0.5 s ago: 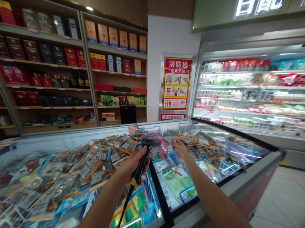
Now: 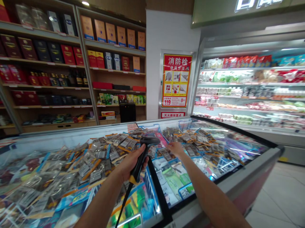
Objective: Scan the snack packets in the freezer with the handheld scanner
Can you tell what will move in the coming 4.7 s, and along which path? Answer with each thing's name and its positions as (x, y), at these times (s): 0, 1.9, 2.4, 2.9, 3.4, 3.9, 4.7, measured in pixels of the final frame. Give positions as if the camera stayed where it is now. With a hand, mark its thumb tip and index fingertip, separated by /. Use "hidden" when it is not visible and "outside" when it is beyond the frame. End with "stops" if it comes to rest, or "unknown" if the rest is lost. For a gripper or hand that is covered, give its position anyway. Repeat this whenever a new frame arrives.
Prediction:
black and yellow handheld barcode scanner: (142, 155) (139, 152) (133, 152) (133, 151) (135, 153) (139, 154) (143, 154)
clear snack packet with orange trim: (163, 152) (214, 139) hidden hidden hidden hidden hidden
clear snack packet with blue trim: hidden hidden hidden (147, 150) (159, 149) (162, 146) (168, 140)
left hand: (145, 145)/(147, 154) (142, 144)/(145, 152) (137, 142)/(138, 152) (136, 141)/(138, 151) (139, 142)/(140, 152) (142, 143)/(144, 154) (144, 144)/(149, 153)
right hand: (166, 146)/(168, 147) (210, 133)/(211, 134) (196, 134)/(196, 132) (148, 155)/(149, 146) (162, 145)/(165, 145) unknown

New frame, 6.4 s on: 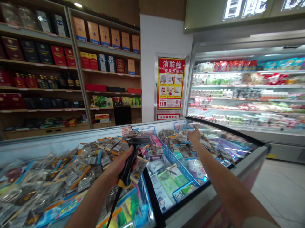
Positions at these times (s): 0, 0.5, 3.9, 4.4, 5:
clear snack packet with orange trim: hidden hidden (146, 150) (149, 150) (157, 152)
left hand: (134, 147)/(138, 155) (136, 148)/(139, 157) (130, 145)/(133, 155) stops

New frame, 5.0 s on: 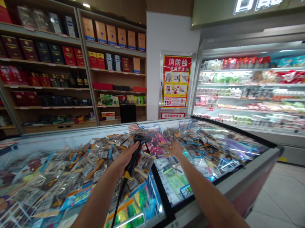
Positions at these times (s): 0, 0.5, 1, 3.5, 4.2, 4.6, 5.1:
black and yellow handheld barcode scanner: (136, 153) (144, 155) (141, 155) (125, 164) (118, 162) (120, 164) (125, 166)
clear snack packet with orange trim: (165, 149) (169, 140) hidden hidden hidden hidden hidden
clear snack packet with blue trim: hidden hidden hidden (134, 180) (130, 181) (152, 155) (160, 148)
left hand: (140, 142)/(142, 150) (146, 145)/(149, 155) (143, 144)/(147, 152) (127, 153)/(130, 165) (119, 151)/(125, 160) (122, 152)/(126, 162) (128, 156)/(130, 167)
right hand: (166, 147)/(170, 146) (170, 141)/(170, 137) unknown

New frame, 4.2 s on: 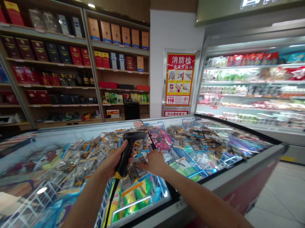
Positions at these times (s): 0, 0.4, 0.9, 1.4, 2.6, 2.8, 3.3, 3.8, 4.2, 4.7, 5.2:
black and yellow handheld barcode scanner: (127, 151) (130, 152) (134, 155) (134, 154) (124, 152) (125, 152) (130, 153) (142, 142) (145, 146) (143, 147) (138, 147)
clear snack packet with blue trim: (139, 167) (158, 146) (165, 141) (167, 141) hidden hidden hidden hidden hidden hidden hidden
clear snack packet with orange trim: hidden hidden hidden hidden (140, 149) (142, 149) (156, 149) (168, 135) (168, 136) (169, 137) (178, 134)
left hand: (129, 142)/(133, 150) (131, 142)/(135, 151) (136, 145)/(139, 155) (136, 145)/(138, 154) (125, 141)/(131, 149) (127, 141)/(131, 149) (132, 143)/(135, 151) (141, 134)/(145, 141) (144, 138)/(149, 144) (143, 138)/(148, 145) (139, 138)/(142, 145)
right hand: (136, 166)/(147, 162) (157, 144)/(157, 141) (167, 140)/(165, 136) (169, 140)/(168, 136) (138, 164)/(136, 152) (145, 159)/(142, 149) (156, 150)/(158, 147) (169, 135)/(168, 134) (169, 136)/(168, 134) (169, 136)/(168, 134) (179, 137)/(180, 130)

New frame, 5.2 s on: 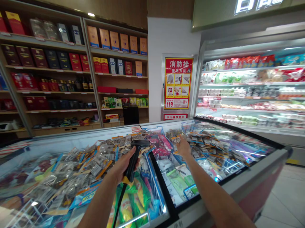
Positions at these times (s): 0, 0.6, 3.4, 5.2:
black and yellow handheld barcode scanner: (134, 158) (126, 156) (128, 156) (133, 159)
left hand: (135, 147)/(139, 155) (129, 146)/(131, 154) (129, 146)/(133, 153) (135, 149)/(139, 157)
right hand: (178, 143)/(179, 136) (161, 143)/(160, 142) (180, 141)/(181, 139) (166, 145)/(165, 143)

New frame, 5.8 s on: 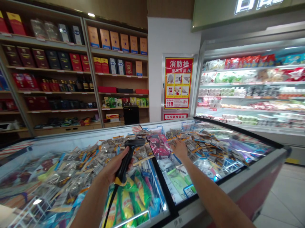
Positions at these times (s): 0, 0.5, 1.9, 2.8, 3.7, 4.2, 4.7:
black and yellow handheld barcode scanner: (127, 158) (114, 163) (126, 166) (123, 161) (121, 163) (120, 162) (112, 162)
clear snack packet with white label: hidden hidden (157, 144) (157, 144) (173, 141) hidden hidden
left hand: (129, 148)/(132, 156) (118, 153)/(121, 161) (129, 154)/(132, 165) (124, 151)/(131, 160) (124, 153)/(129, 160) (122, 153)/(126, 159) (117, 152)/(118, 162)
right hand: (173, 145)/(174, 141) (176, 144)/(178, 139) (159, 147)/(161, 144) (161, 146)/(161, 143) (177, 142)/(177, 136) (173, 146)/(173, 140) (164, 144)/(166, 139)

